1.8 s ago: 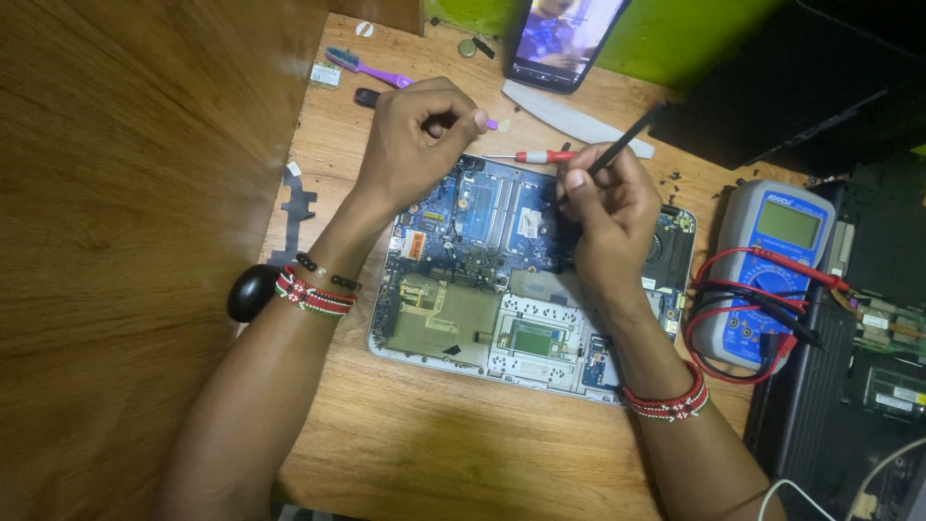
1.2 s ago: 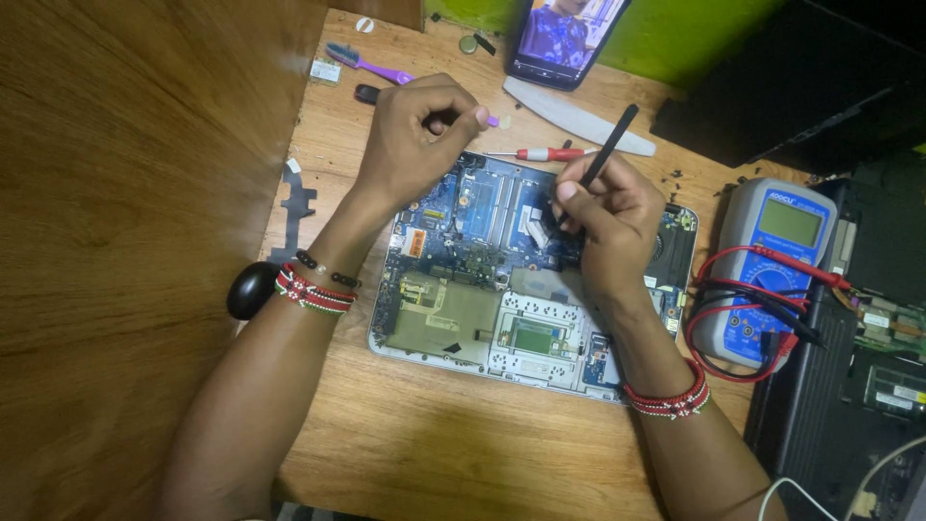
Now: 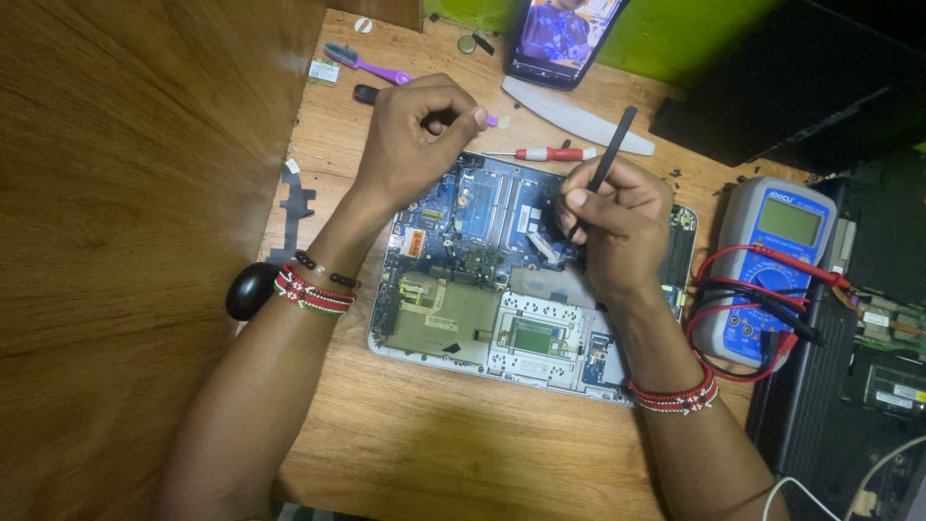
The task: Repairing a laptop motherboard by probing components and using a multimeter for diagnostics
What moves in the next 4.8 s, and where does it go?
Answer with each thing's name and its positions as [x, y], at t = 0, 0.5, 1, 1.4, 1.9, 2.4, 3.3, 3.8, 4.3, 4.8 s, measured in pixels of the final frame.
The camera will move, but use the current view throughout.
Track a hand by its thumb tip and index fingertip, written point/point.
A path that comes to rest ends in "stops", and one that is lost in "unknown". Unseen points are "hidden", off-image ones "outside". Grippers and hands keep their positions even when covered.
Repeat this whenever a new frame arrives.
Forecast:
black tweezers: [600, 172] [623, 169] [609, 166] [609, 166] [595, 171] [574, 185] [566, 173] [563, 171] stops
small white sticker label: [544, 247] [556, 259] [511, 142] [506, 151] [508, 144] [508, 147] [497, 122] [498, 110] [487, 114] [491, 123]
left hand: [485, 111]/[480, 133] [484, 114]/[480, 133] [512, 156]/[509, 111] [505, 154]/[505, 144] [502, 151]/[510, 121] [503, 151]/[511, 119] [491, 138]/[506, 120] [491, 131]/[500, 123] [472, 119]/[488, 113] [477, 126]/[491, 112]
right hand: [566, 194]/[567, 195] [600, 169]/[602, 169] [576, 162]/[584, 152] [575, 159]/[579, 151] [555, 168]/[564, 152] [535, 176]/[536, 164] [547, 172]/[542, 162] [550, 172]/[543, 156] stops

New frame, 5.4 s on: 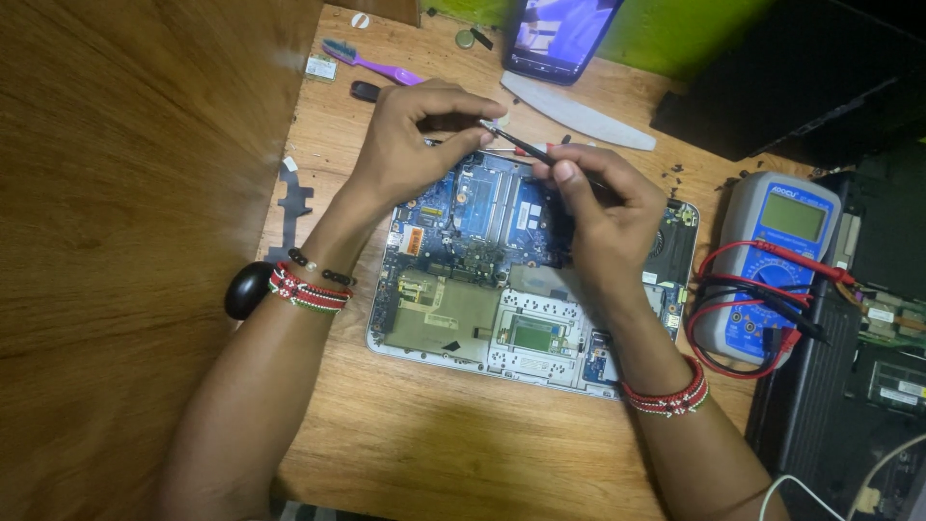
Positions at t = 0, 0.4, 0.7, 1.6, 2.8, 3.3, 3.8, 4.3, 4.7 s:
black tweezers: [557, 164] [556, 164] [557, 164] [566, 161] [562, 163] [565, 163] [571, 149] [583, 145] [586, 145]
small white sticker label: [488, 126] [486, 128] [484, 127] [481, 123] [479, 119] [459, 87] [451, 66] [428, 63] [430, 65]
left hand: [494, 136]/[502, 110] [497, 136]/[502, 119] [497, 138]/[499, 127] [483, 106]/[492, 123] [484, 103]/[489, 99] [470, 95]/[470, 90] [445, 74]/[452, 45] [432, 69]/[432, 60] [470, 83]/[474, 115]
right hand: [559, 163]/[554, 153] [562, 159]/[556, 154] [564, 159]/[557, 153] [569, 156]/[570, 150] [557, 162]/[556, 153] [564, 158]/[563, 151] [580, 153]/[577, 143] [587, 151]/[585, 136] [572, 158]/[586, 123]

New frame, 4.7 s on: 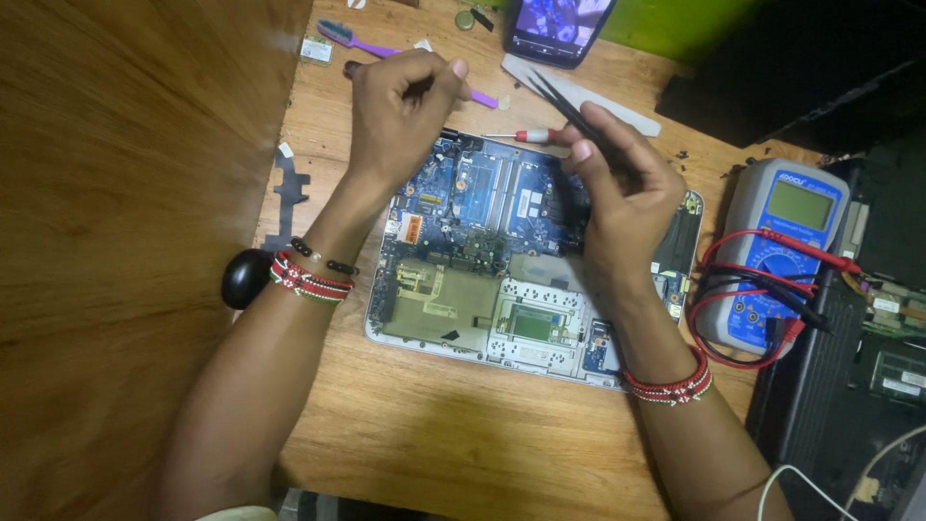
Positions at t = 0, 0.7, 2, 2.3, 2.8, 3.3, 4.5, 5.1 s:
black tweezers: [586, 129] [602, 154] [600, 160] [594, 162] [597, 161] [597, 162] [593, 166] [592, 167]
right hand: [572, 143]/[587, 107] [566, 146]/[573, 145] [547, 157]/[551, 162] [542, 159]/[548, 163] [542, 160]/[547, 166] [542, 161]/[548, 165] [535, 168]/[541, 174] [532, 170]/[541, 175]

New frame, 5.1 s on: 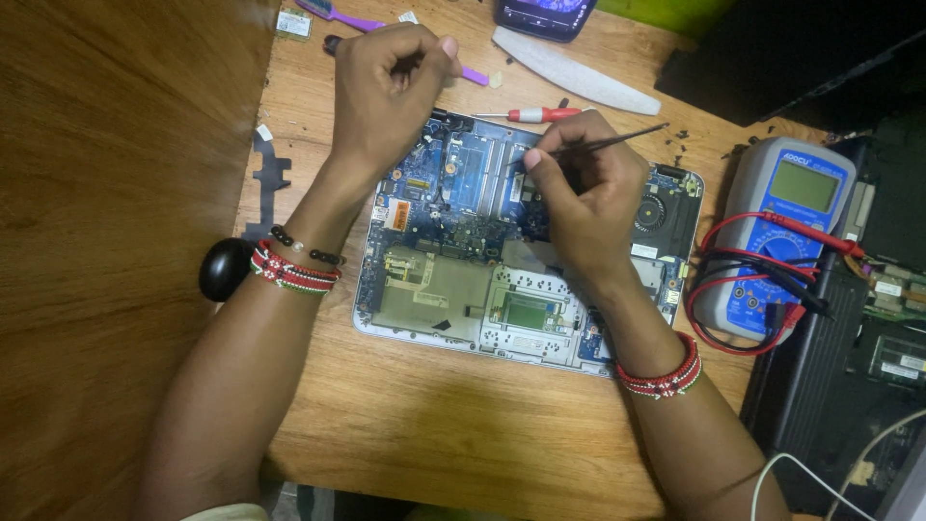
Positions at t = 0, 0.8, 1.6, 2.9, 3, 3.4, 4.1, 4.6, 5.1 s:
black tweezers: [590, 146] [576, 159] [555, 273] [549, 263] [548, 264] [540, 268] [536, 281] stops
right hand: [527, 150]/[537, 155] [531, 144]/[531, 144] [522, 253]/[520, 249] [518, 252]/[507, 245] [519, 252]/[507, 245] [513, 256]/[502, 249] [504, 262]/[497, 262] stops

